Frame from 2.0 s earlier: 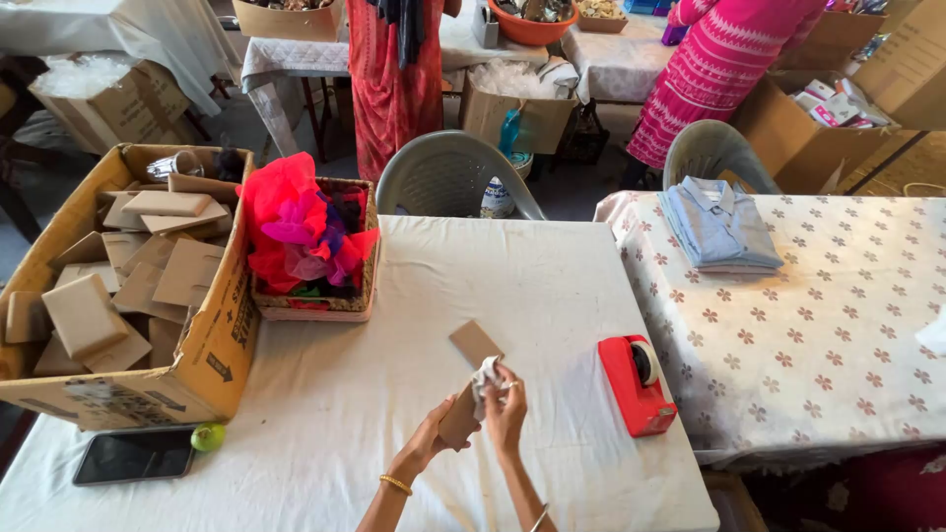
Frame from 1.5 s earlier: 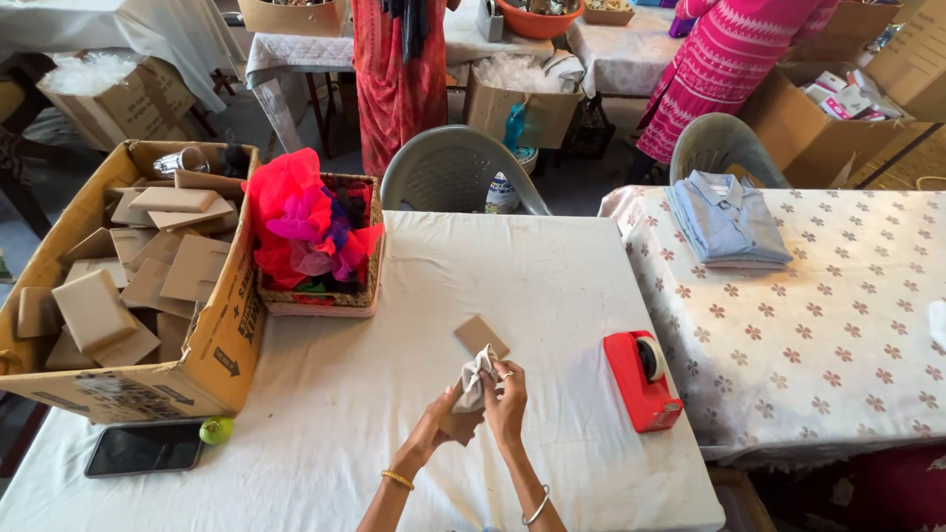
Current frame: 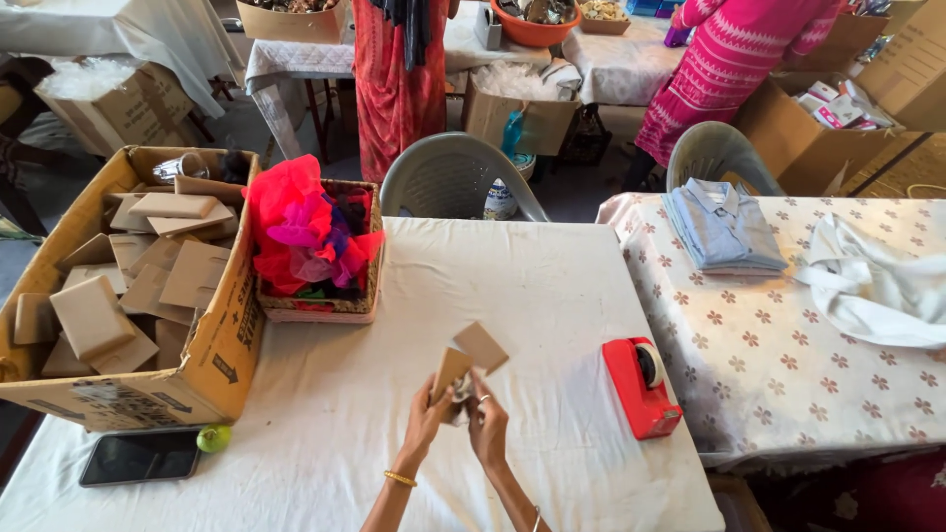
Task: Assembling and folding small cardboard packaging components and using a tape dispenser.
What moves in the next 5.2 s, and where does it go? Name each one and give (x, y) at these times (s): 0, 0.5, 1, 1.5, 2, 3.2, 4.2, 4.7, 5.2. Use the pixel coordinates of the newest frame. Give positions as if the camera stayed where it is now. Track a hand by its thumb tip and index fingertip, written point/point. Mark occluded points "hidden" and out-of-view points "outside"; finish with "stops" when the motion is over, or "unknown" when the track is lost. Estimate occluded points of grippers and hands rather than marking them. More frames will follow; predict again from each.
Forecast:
small brown cardboard box: (449, 375) (456, 378) (455, 388) (465, 398) (457, 407) (437, 388) (443, 380) (436, 381) (459, 400)
small white wiping cloth: (461, 396) (469, 388) (471, 387) (476, 377) (464, 377) (453, 399) (427, 409) (446, 405) (478, 388)
left hand: (452, 387)/(451, 375) (455, 386)/(453, 372) (452, 391)/(435, 363) (461, 392)/(468, 386) (446, 388)/(465, 381) (417, 381)/(447, 378) (422, 381)/(452, 384) (417, 380)/(440, 381) (447, 389)/(469, 392)
right hand: (467, 396)/(473, 367) (474, 393)/(486, 366) (480, 391)/(485, 367) (480, 384)/(485, 359) (475, 392)/(472, 365) (462, 397)/(458, 381) (434, 421)/(425, 405) (454, 408)/(450, 384) (485, 406)/(481, 364)

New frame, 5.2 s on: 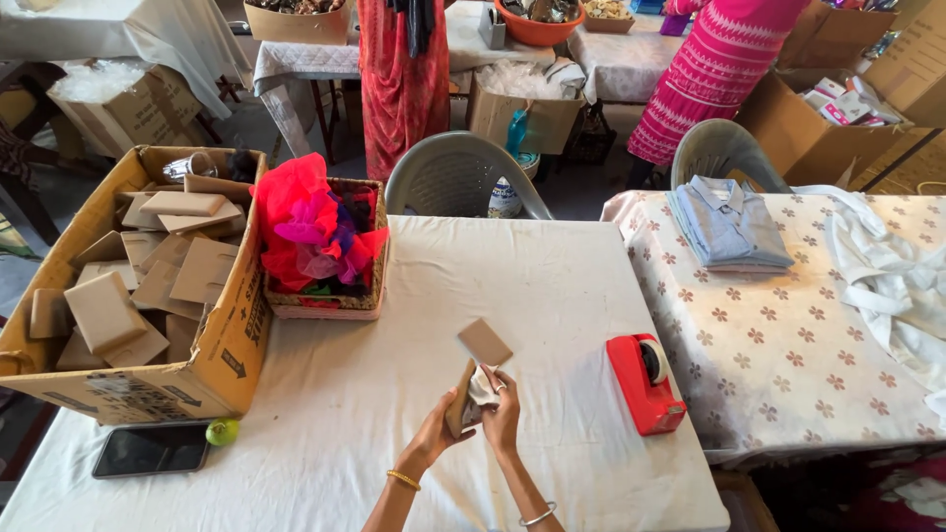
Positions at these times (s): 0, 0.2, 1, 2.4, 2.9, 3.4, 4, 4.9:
small brown cardboard box: (463, 399) (460, 384) (454, 407) (451, 416) (449, 396) (448, 417) (456, 391) (456, 393)
small white wiping cloth: (482, 387) (442, 399) (468, 391) (469, 385) (445, 395) (451, 391) (454, 407) (468, 394)
left hand: (451, 389)/(472, 392) (441, 388)/(464, 394) (442, 389)/(464, 393) (446, 399)/(462, 405) (436, 399)/(456, 405) (431, 391)/(460, 388) (432, 386)/(460, 398) (450, 385)/(462, 382)
right hand: (489, 405)/(484, 364) (452, 417)/(446, 382) (476, 403)/(462, 369) (479, 380)/(468, 368) (452, 406)/(444, 394) (462, 395)/(448, 387) (463, 411)/(454, 392) (479, 387)/(476, 369)

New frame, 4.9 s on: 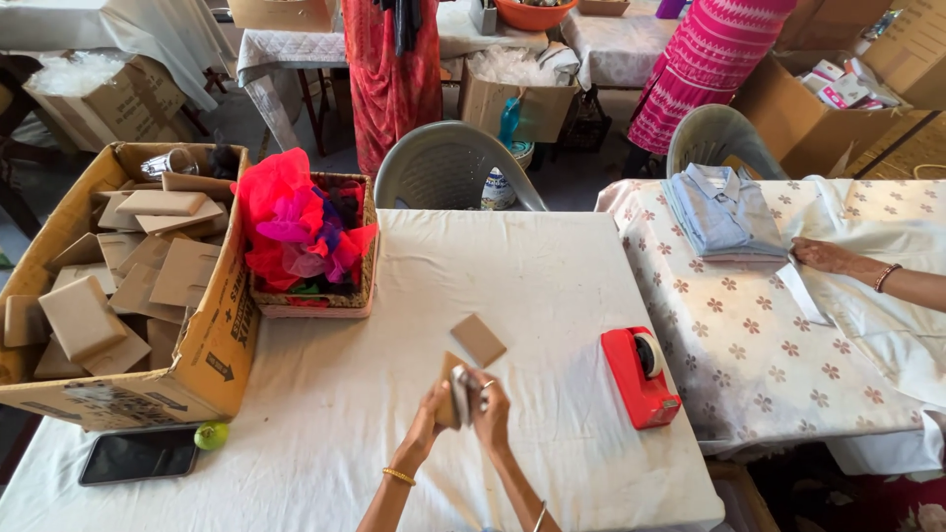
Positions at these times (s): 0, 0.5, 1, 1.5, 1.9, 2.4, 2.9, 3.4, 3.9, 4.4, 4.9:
small brown cardboard box: (449, 390) (434, 380) (460, 402) (454, 397) (461, 401) (461, 407) (463, 405) (435, 379) (444, 390) (453, 420) (445, 410)
small white wiping cloth: (461, 392) (452, 392) (481, 380) (471, 386) (481, 388) (473, 388) (484, 389) (437, 403) (419, 429) (458, 384) (456, 383)
left hand: (443, 383)/(455, 379) (436, 382)/(441, 378) (457, 401)/(464, 392) (458, 411)/(459, 388) (460, 415)/(461, 387) (462, 417)/(463, 396) (464, 417)/(464, 390) (427, 396)/(421, 372) (431, 395)/(455, 395) (439, 394)/(461, 399) (433, 389)/(459, 399)
right hand: (472, 384)/(469, 367) (461, 396)/(460, 380) (494, 381)/(489, 360) (484, 387)/(477, 367) (493, 389)/(481, 368) (487, 397)/(473, 376) (499, 393)/(492, 370) (453, 407)/(446, 389) (433, 429)/(429, 415) (472, 393)/(472, 372) (471, 400)/(468, 370)

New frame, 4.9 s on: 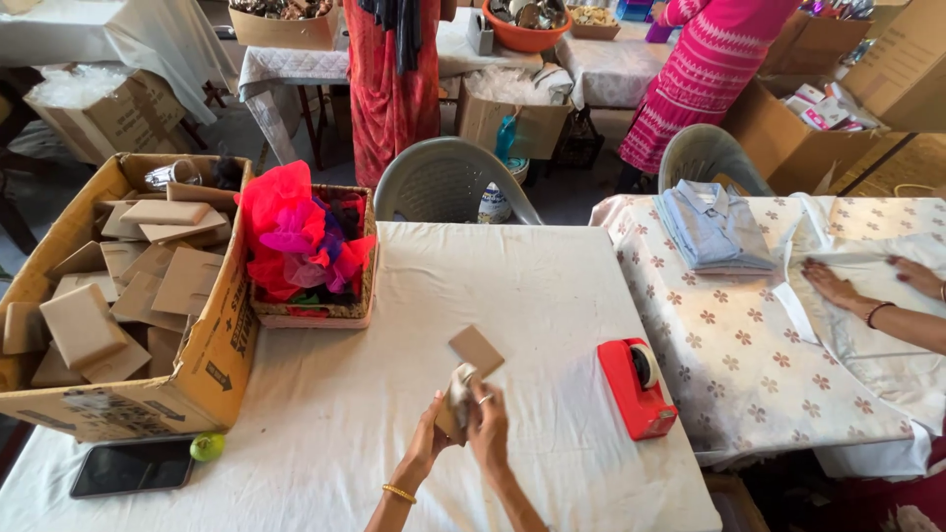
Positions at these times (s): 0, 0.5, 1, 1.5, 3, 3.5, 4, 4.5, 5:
small brown cardboard box: (449, 415) (452, 388) (455, 416) (465, 409) (447, 381) (451, 393) (451, 393) (454, 418) (453, 410)
small white wiping cloth: (461, 387) (461, 389) (459, 390) (487, 370) (435, 404) (437, 419) (447, 428) (462, 394) (457, 391)
left hand: (437, 394)/(462, 405) (437, 390)/(462, 392) (438, 397)/(465, 400) (455, 403)/(471, 390) (427, 396)/(458, 399) (435, 410)/(455, 411) (429, 396)/(454, 408) stops
right hand: (476, 405)/(473, 375) (453, 412)/(464, 387) (469, 404)/(462, 387) (492, 390)/(495, 368) (440, 431)/(435, 406) (444, 436)/(432, 403) (451, 441)/(446, 412) (472, 403)/(470, 382) (465, 404)/(463, 386)

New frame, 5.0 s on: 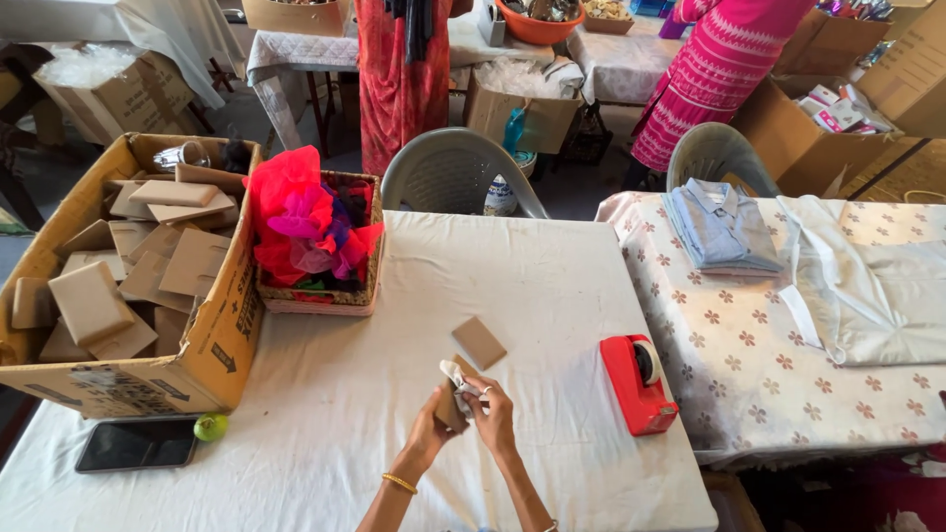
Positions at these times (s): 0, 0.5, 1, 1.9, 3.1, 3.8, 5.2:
small brown cardboard box: (454, 399) (458, 378) (458, 377) (432, 387) (460, 394) (433, 372) (425, 377)
small white wiping cloth: (460, 380) (448, 407) (446, 408) (432, 402) (481, 370) (450, 393) (442, 389)
left hand: (436, 389)/(457, 390) (429, 384)/(451, 383) (435, 385)/(452, 386) (403, 388)/(418, 376) (456, 402)/(453, 391) (433, 389)/(428, 378) (424, 381)/(417, 376)
right hand: (467, 393)/(465, 375) (450, 414)/(453, 394) (446, 410)/(448, 381) (441, 418)/(426, 402) (488, 376)/(483, 352) (459, 403)/(457, 379) (436, 423)/(430, 406)

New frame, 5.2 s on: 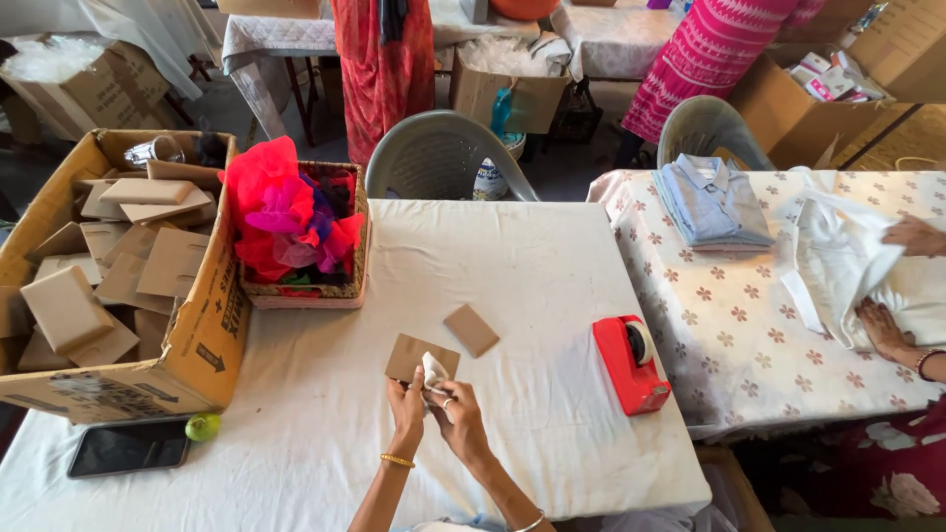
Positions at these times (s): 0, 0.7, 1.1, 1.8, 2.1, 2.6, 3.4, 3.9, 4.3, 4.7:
small brown cardboard box: (420, 364) (428, 369) (421, 352) (441, 402) (438, 395) (440, 400) (436, 386) (428, 384) (425, 395) (428, 409)
small white wiping cloth: (435, 374) (460, 366) (451, 386) (449, 377) (454, 355) (447, 359) (462, 379) (452, 371) (436, 372) (427, 393)
left hand: (419, 367)/(411, 362) (427, 371)/(413, 364) (416, 355)/(415, 347) (439, 374)/(459, 376) (421, 372)/(447, 365) (423, 372)/(447, 369) (419, 373)/(440, 369) (410, 372)/(436, 365) (414, 370)/(438, 368) (411, 384)/(440, 383)
right hand: (430, 408)/(424, 391) (465, 384)/(464, 364) (460, 395)/(463, 376) (449, 399)/(446, 382) (455, 371)/(454, 360) (452, 365)/(451, 354) (460, 376)/(462, 366) (453, 368)/(451, 355) (445, 372)/(436, 359) (422, 391)/(421, 377)

